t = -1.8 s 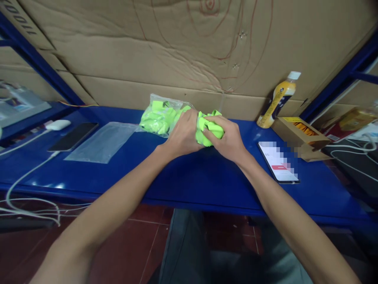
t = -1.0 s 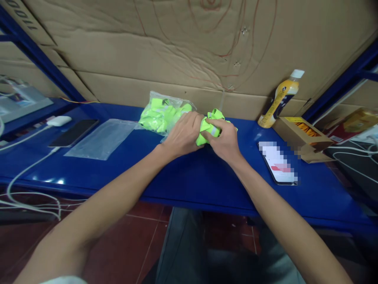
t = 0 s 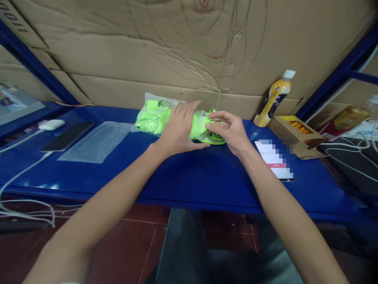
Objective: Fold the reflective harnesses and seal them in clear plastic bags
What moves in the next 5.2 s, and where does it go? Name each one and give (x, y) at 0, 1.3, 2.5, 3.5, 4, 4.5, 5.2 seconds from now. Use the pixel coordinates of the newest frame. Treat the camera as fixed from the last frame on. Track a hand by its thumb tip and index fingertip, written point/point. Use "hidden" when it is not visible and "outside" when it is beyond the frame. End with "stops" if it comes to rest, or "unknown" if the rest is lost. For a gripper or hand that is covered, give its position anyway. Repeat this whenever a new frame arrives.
neon green reflective harness: (198, 127) (182, 137) (186, 139) (186, 146) (203, 136) (174, 119) (153, 107)
clear plastic bag: (196, 129) (182, 135) (184, 138) (185, 145) (203, 133) (174, 116) (153, 104)
neon green reflective harness: (215, 136) (215, 136) (215, 136) (215, 136) (215, 136) (215, 136) (207, 127)
left hand: (205, 142)/(202, 106) (195, 118)/(206, 119) (210, 117)/(211, 126) (206, 117)/(199, 130) (216, 134)/(210, 127) unknown
right hand: (201, 128)/(205, 119) (212, 115)/(205, 118) (206, 128)/(207, 124) (203, 132)/(208, 136) (221, 114)/(227, 132) (219, 119)/(222, 114) (210, 142)/(212, 126)

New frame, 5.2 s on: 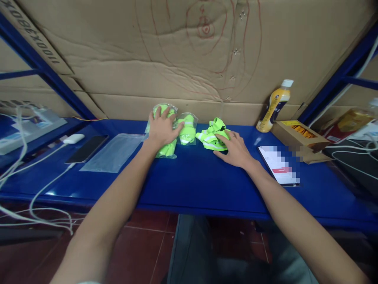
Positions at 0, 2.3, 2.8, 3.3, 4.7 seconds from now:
neon green reflective harness: (164, 120) (162, 100) stops
clear plastic bag: (164, 118) (161, 101) stops
neon green reflective harness: (213, 136) (222, 114) (220, 114) (222, 114) (214, 117)
left hand: (183, 123)/(179, 116) (225, 93)/(232, 78) (223, 79)/(226, 79) (225, 97)/(229, 82) (204, 96)/(211, 89)
right hand: (216, 149)/(217, 133) (235, 50)/(228, 68) (226, 64)/(232, 81) (236, 53)/(230, 70) (220, 92)/(227, 92)

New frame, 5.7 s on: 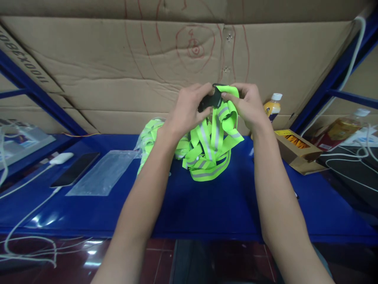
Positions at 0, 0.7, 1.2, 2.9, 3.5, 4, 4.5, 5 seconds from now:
neon green reflective harness: (213, 134) (215, 130) (211, 140) (211, 133) (210, 134) (207, 135) (205, 130) (203, 124)
right hand: (215, 92)/(223, 99) (367, 91)/(356, 88) (341, 66)/(338, 65) (214, 96)/(214, 93) unknown

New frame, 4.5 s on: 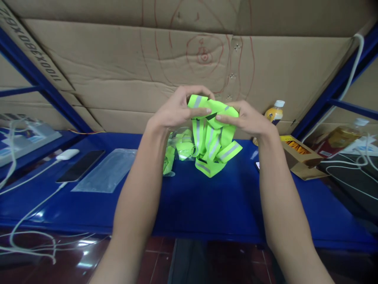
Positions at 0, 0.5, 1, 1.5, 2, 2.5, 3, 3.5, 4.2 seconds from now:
neon green reflective harness: (213, 133) (210, 127) (210, 131) (206, 135) (198, 128) (218, 132) (210, 113) (202, 113) (226, 106)
left hand: (215, 113)/(212, 104) (210, 101)/(204, 108) (216, 121)/(208, 111) (210, 96)/(211, 115) (203, 115)/(198, 107) (226, 89)/(216, 107) (197, 87)/(212, 106) (202, 112)/(201, 105) (232, 85)/(232, 92)
right hand: (212, 121)/(215, 121) (205, 113)/(199, 107) (210, 127)/(209, 121) (204, 126)/(204, 122) (193, 120)/(194, 103) (214, 125)/(211, 122) (209, 114)/(213, 110) (209, 115)/(207, 92) (226, 102)/(226, 90)

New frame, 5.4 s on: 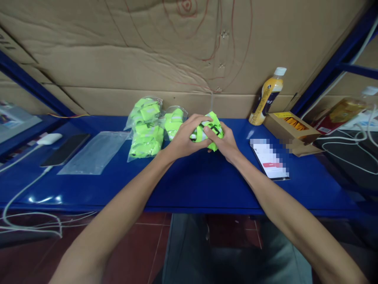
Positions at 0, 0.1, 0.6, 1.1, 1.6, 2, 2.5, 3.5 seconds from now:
neon green reflective harness: (208, 131) (208, 133) (206, 138) (210, 140) (214, 143) (208, 138) (205, 140) (210, 138)
left hand: (214, 142)/(215, 124) (213, 142)/(216, 124) (210, 120)/(200, 138) (210, 133)/(206, 136) (213, 141)/(210, 138) (206, 129)/(208, 125) unknown
right hand: (204, 126)/(207, 127) (208, 125)/(208, 130) (204, 131)/(210, 139) (217, 119)/(209, 127) (204, 129)/(204, 135) (204, 124)/(209, 134) (205, 127)/(205, 134) (208, 126)/(209, 124)

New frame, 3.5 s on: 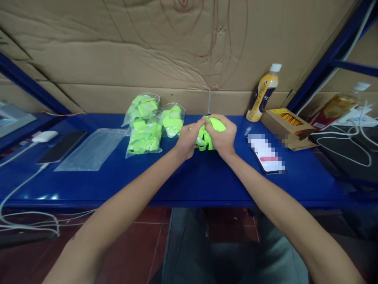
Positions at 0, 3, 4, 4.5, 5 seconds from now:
neon green reflective harness: (208, 133) (233, 119) (225, 121) (220, 122) (216, 126)
clear plastic bag: (92, 149) (204, 132) (203, 137) (192, 137) (187, 138)
left hand: (210, 114)/(203, 130) (210, 145)/(213, 102) (216, 151)/(210, 106) (218, 147)/(203, 104) (219, 145)/(206, 108)
right hand: (206, 121)/(207, 119) (234, 99)/(235, 105) (228, 103)/(232, 104) (218, 109)/(221, 107) (210, 117)/(213, 111)

